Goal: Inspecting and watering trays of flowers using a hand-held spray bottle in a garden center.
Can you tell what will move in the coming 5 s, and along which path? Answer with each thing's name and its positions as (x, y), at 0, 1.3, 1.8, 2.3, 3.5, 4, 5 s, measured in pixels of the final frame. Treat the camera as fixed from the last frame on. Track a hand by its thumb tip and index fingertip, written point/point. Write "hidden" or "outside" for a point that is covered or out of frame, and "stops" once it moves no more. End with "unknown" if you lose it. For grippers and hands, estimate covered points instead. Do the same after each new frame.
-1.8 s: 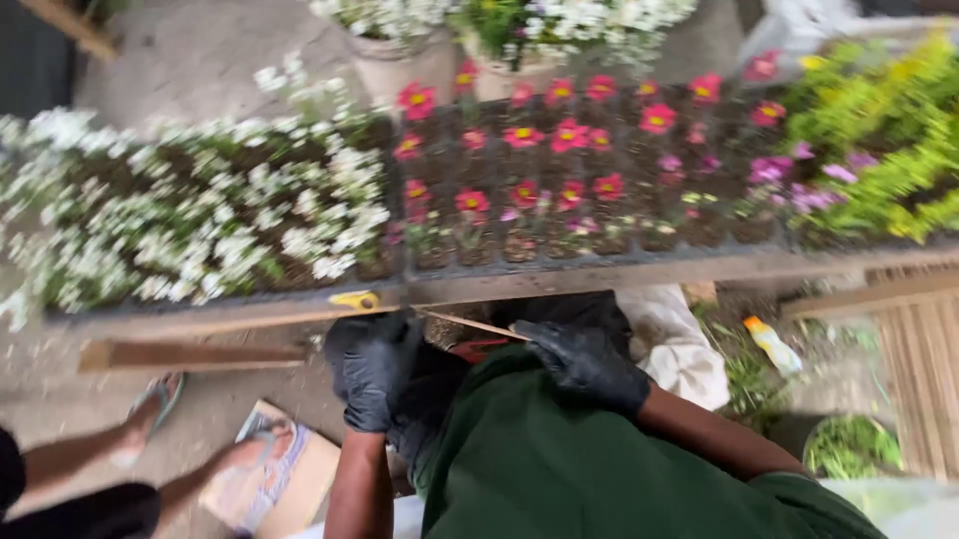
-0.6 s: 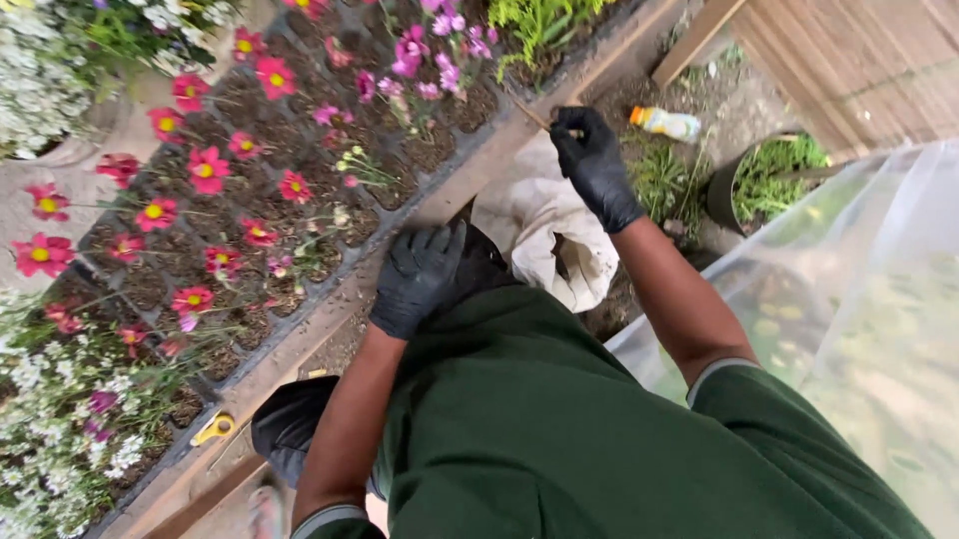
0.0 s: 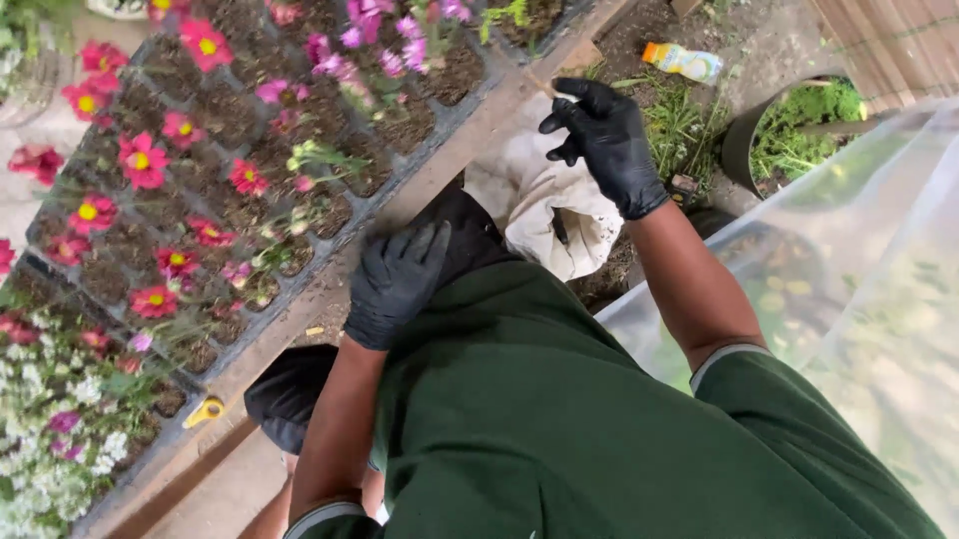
left hand: (421, 244)/(445, 222) (308, 408)/(310, 402) (301, 435)/(304, 429) (322, 462)/(322, 458) (259, 384)/(271, 392) (211, 335)/(218, 340) (237, 322)/(233, 319)
right hand: (559, 103)/(554, 83) (343, 354)/(322, 358) (448, 286)/(424, 273) (453, 285)/(433, 283) (447, 266)/(428, 257) (466, 246)/(452, 232) (366, 299)/(352, 286)

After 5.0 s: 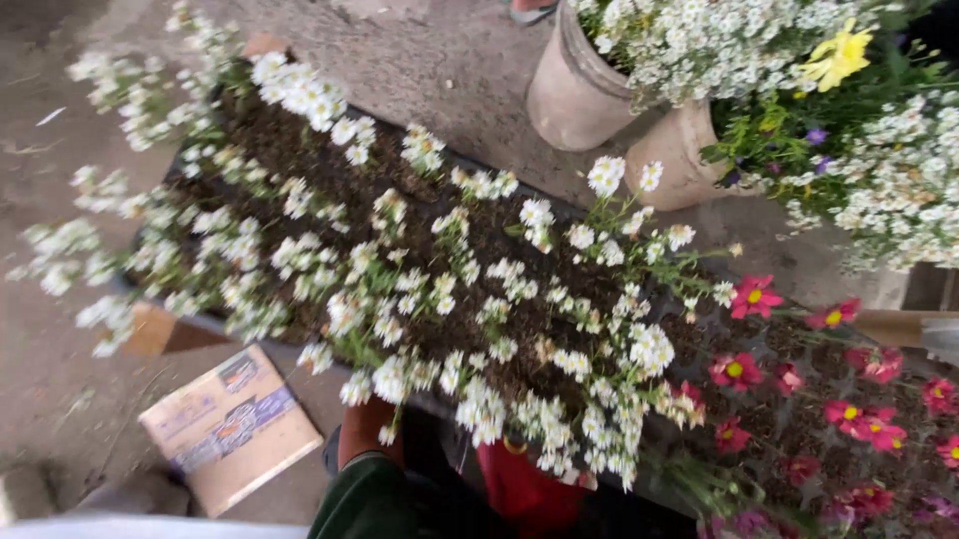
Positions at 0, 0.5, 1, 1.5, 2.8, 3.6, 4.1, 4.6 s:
spray bottle with red nozzle: hidden (398, 387) (374, 399) (360, 460) outside hidden hidden outside
left hand: (428, 286)/(415, 269) (390, 392)/(398, 411) (376, 413)/(348, 398) (368, 496)/(348, 484) unknown
right hand: (567, 454)/(564, 427) (522, 511)/(517, 484) (481, 511)/(471, 486) outside outside unknown

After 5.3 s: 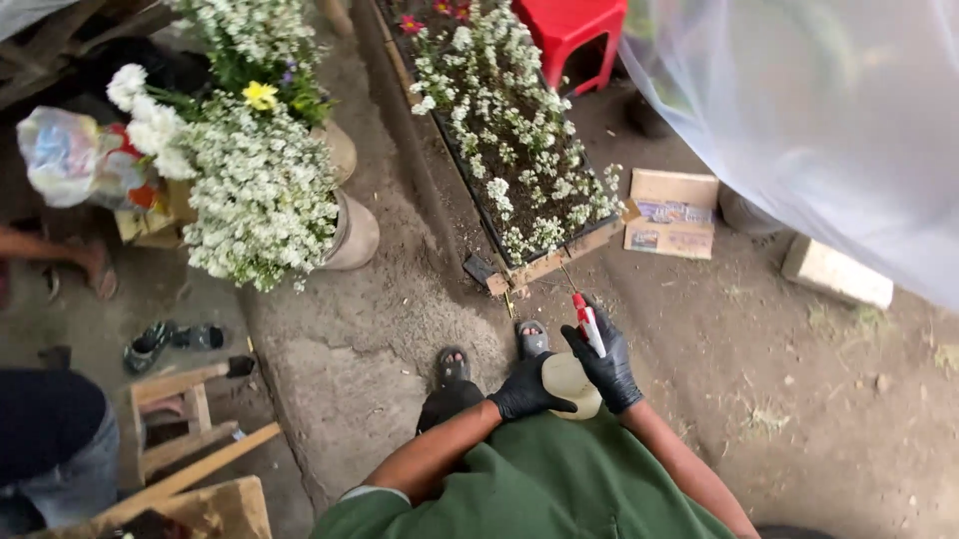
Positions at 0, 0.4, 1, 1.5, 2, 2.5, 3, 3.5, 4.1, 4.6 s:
spray bottle with red nozzle: (572, 374) (518, 422) (516, 431) (517, 424) (494, 412) (512, 397) (529, 367) (527, 345) (577, 375) (580, 367)
left hand: (574, 419)/(566, 361) (511, 461)/(517, 398) (508, 463)/(513, 404) (507, 453)/(513, 398) (486, 441)/(492, 387) (506, 429)/(513, 377) (520, 397)/(518, 345) (520, 378)/(518, 327) (565, 406)/(568, 361) (571, 398)/(568, 349)
right hand: (562, 332)/(579, 297) (520, 381)/(531, 365) (517, 391)/(527, 374) (513, 382)/(520, 383) (485, 371)/(495, 364) (508, 352)/(515, 351) (510, 328)/(518, 310) (513, 300)/(521, 304) (584, 331)/(588, 337) (580, 316)/(590, 305)

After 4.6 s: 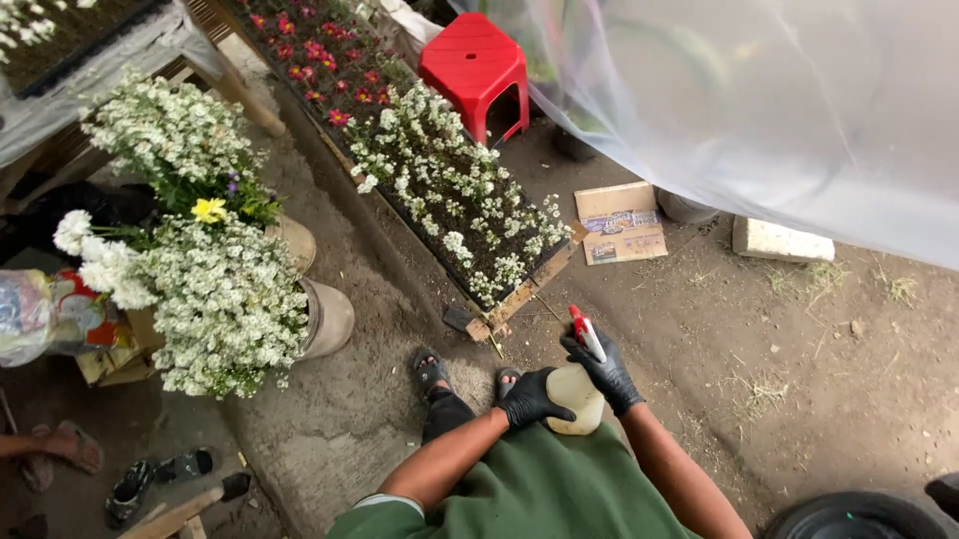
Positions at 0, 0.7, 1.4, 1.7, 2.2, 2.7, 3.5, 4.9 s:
spray bottle with red nozzle: (575, 389) (523, 369) (549, 381) (547, 390) (542, 407) (519, 375) (486, 357) (412, 313)
left hand: (575, 422)/(560, 374) (529, 402)/(511, 360) (541, 410)/(544, 371) (544, 423)/(537, 382) (546, 442)/(534, 398) (521, 409)/(510, 364) (491, 392)/(483, 347) (410, 344)/(421, 308)
right hand: (561, 340)/(568, 327) (503, 333)/(505, 326) (559, 332)/(561, 342) (533, 357)/(540, 327) (522, 379)/(526, 368) (495, 339)/(503, 335) (470, 322)/(488, 279) (389, 277)/(419, 247)

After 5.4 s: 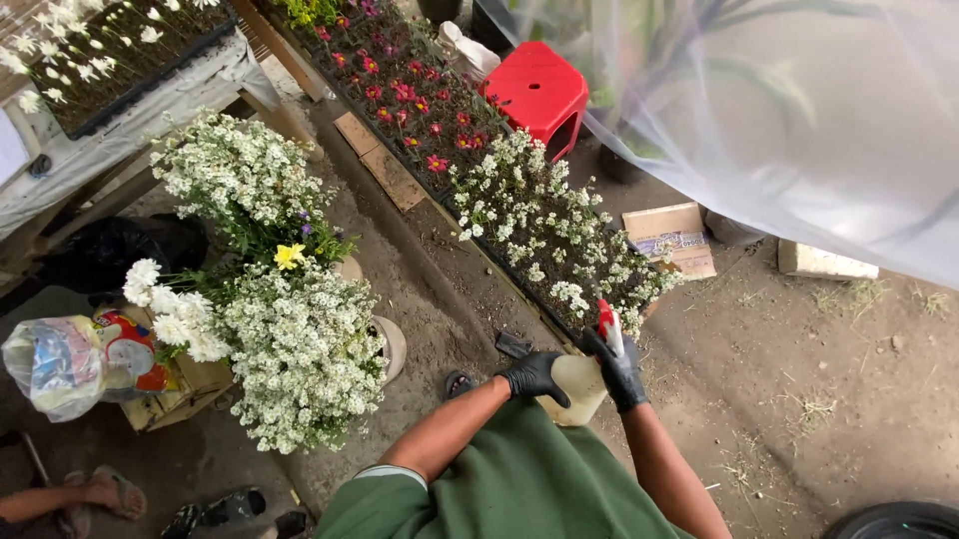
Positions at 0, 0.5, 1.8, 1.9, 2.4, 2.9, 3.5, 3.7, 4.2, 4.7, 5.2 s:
spray bottle with red nozzle: (580, 380) (541, 360) (515, 298) (514, 294) (499, 288) (492, 284) (487, 265) (482, 258) (516, 309) (501, 345) (497, 398)
left hand: (568, 409)/(572, 361) (548, 389)/(529, 344) (508, 328)/(511, 295) (509, 323)/(510, 289) (500, 314)/(492, 280) (491, 314)/(481, 278) (486, 296)/(480, 262) (481, 288)/(475, 255) (505, 338)/(510, 303) (499, 375)/(493, 339) (493, 423)/(493, 380)
right hand: (579, 334)/(580, 325) (521, 324)/(528, 317) (511, 251)/(539, 220) (510, 247)/(535, 217) (484, 244)/(500, 209) (474, 253)/(485, 211) (471, 220)/(475, 221) (466, 216)/(472, 218) (510, 271)/(517, 263) (490, 303)/(496, 305) (495, 353)/(499, 357)

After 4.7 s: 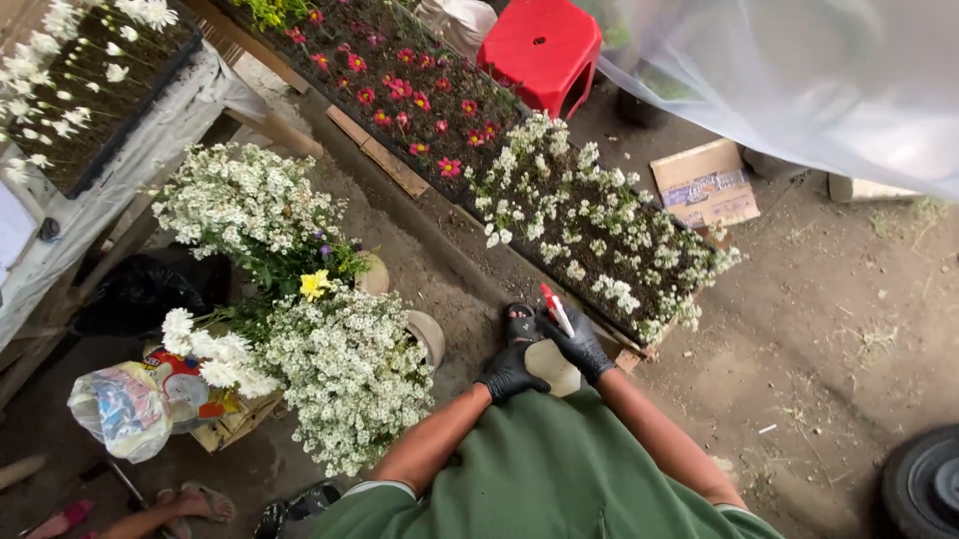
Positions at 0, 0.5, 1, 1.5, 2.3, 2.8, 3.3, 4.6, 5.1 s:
spray bottle with red nozzle: (551, 359) (555, 413) (581, 437) (615, 454) (618, 442) (606, 424) (584, 381) (557, 387) (574, 393)
left hand: (553, 390)/(539, 347) (554, 437)/(545, 388) (568, 460)/(572, 414) (591, 473)/(605, 431) (601, 466)/(609, 419) (597, 450)/(601, 400) (576, 403)/(574, 357) (555, 415)/(552, 362) (569, 411)/(575, 361)
right hand: (536, 322)/(542, 322) (548, 371)/(552, 374) (590, 395)/(595, 398) (638, 423)/(642, 427) (638, 404)/(682, 383) (613, 379)/(647, 355) (584, 346)/(617, 312) (543, 349)/(549, 341) (579, 349)/(586, 355)

